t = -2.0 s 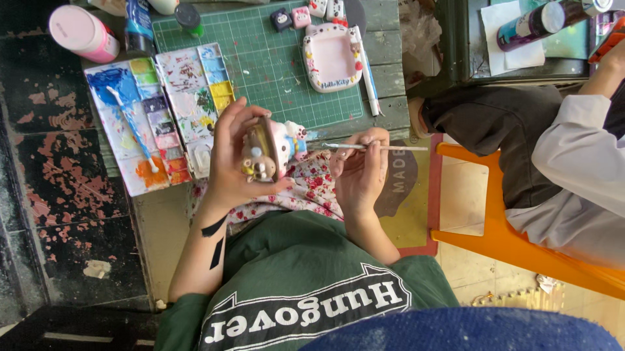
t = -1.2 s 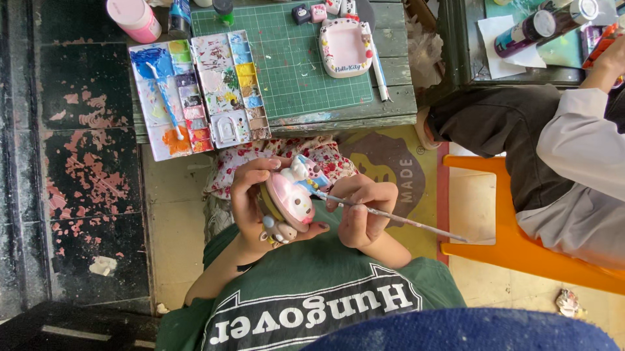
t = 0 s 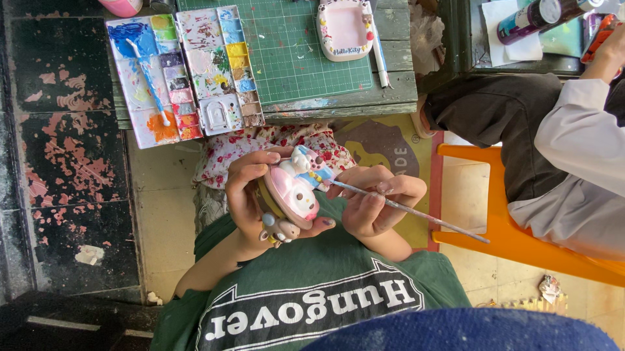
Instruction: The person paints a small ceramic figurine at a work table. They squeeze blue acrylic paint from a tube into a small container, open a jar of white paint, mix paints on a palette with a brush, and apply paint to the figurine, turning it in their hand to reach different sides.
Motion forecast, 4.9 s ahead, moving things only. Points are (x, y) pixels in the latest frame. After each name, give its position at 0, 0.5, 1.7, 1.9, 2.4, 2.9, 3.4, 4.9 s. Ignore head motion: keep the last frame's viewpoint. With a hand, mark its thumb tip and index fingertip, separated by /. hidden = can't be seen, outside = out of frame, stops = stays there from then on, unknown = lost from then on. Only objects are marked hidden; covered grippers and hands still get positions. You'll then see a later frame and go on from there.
long thin paintbrush: (407, 210) (404, 210) (393, 232) stops
left hand: (332, 225)/(264, 168) (333, 225)/(268, 171) (338, 222)/(267, 186) (337, 223)/(266, 186) (337, 224)/(266, 186) (338, 224)/(266, 187) (339, 227)/(267, 188) (336, 230)/(270, 190)
right hand: (376, 194)/(384, 182) (369, 197)/(379, 185) (348, 206)/(356, 204) (346, 205)/(357, 202) (345, 205)/(357, 202) (344, 204)/(355, 203) (365, 218)/(382, 208) (338, 202)/(340, 206)

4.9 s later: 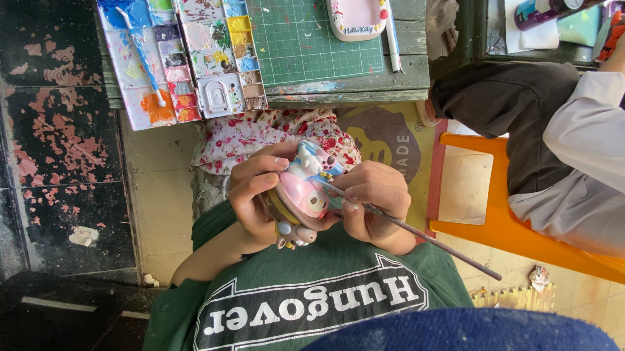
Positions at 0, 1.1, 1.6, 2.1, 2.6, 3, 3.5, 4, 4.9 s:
long thin paintbrush: (405, 227) (406, 227) (411, 218) (410, 220) (408, 207) (407, 208) (409, 209) (413, 210) (426, 203)
left hand: (340, 222)/(274, 179) (341, 222)/(276, 180) (341, 221)/(275, 180) (342, 220)/(275, 181) (341, 219)/(275, 181) (341, 219)/(276, 182) (341, 219)/(277, 182) (343, 218)/(279, 181) (321, 232)/(274, 143)
right hand: (344, 193)/(345, 197) (349, 192)/(352, 197) (350, 190)/(356, 191) (347, 195)/(354, 195) (350, 191)/(360, 184) (349, 190)/(361, 183) (348, 189)/(354, 188) (349, 187)/(351, 190) (391, 194)/(390, 180)

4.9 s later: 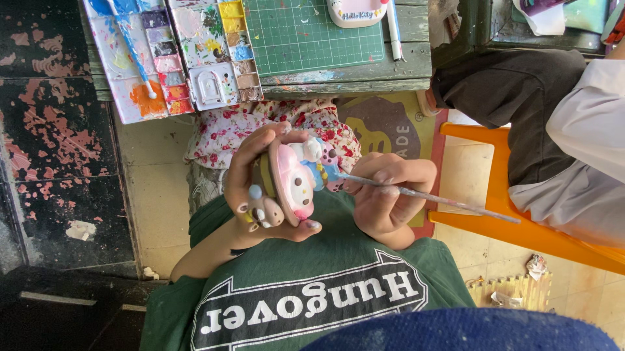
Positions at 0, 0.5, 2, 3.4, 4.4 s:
painted ceramic figurine: (290, 183) (291, 190) (294, 195) (296, 195) (291, 202)
long thin paintbrush: (427, 197) (424, 229) (419, 233) (411, 236) (437, 210)
left hand: (319, 227)/(269, 136) (316, 236)/(277, 138) (314, 248)/(284, 147) (318, 250)/(283, 148) (319, 248)/(272, 160)
right hand: (391, 188)/(390, 174) (358, 201)/(360, 187) (349, 196)/(349, 188) (347, 195)/(342, 191) (429, 206)/(426, 187)

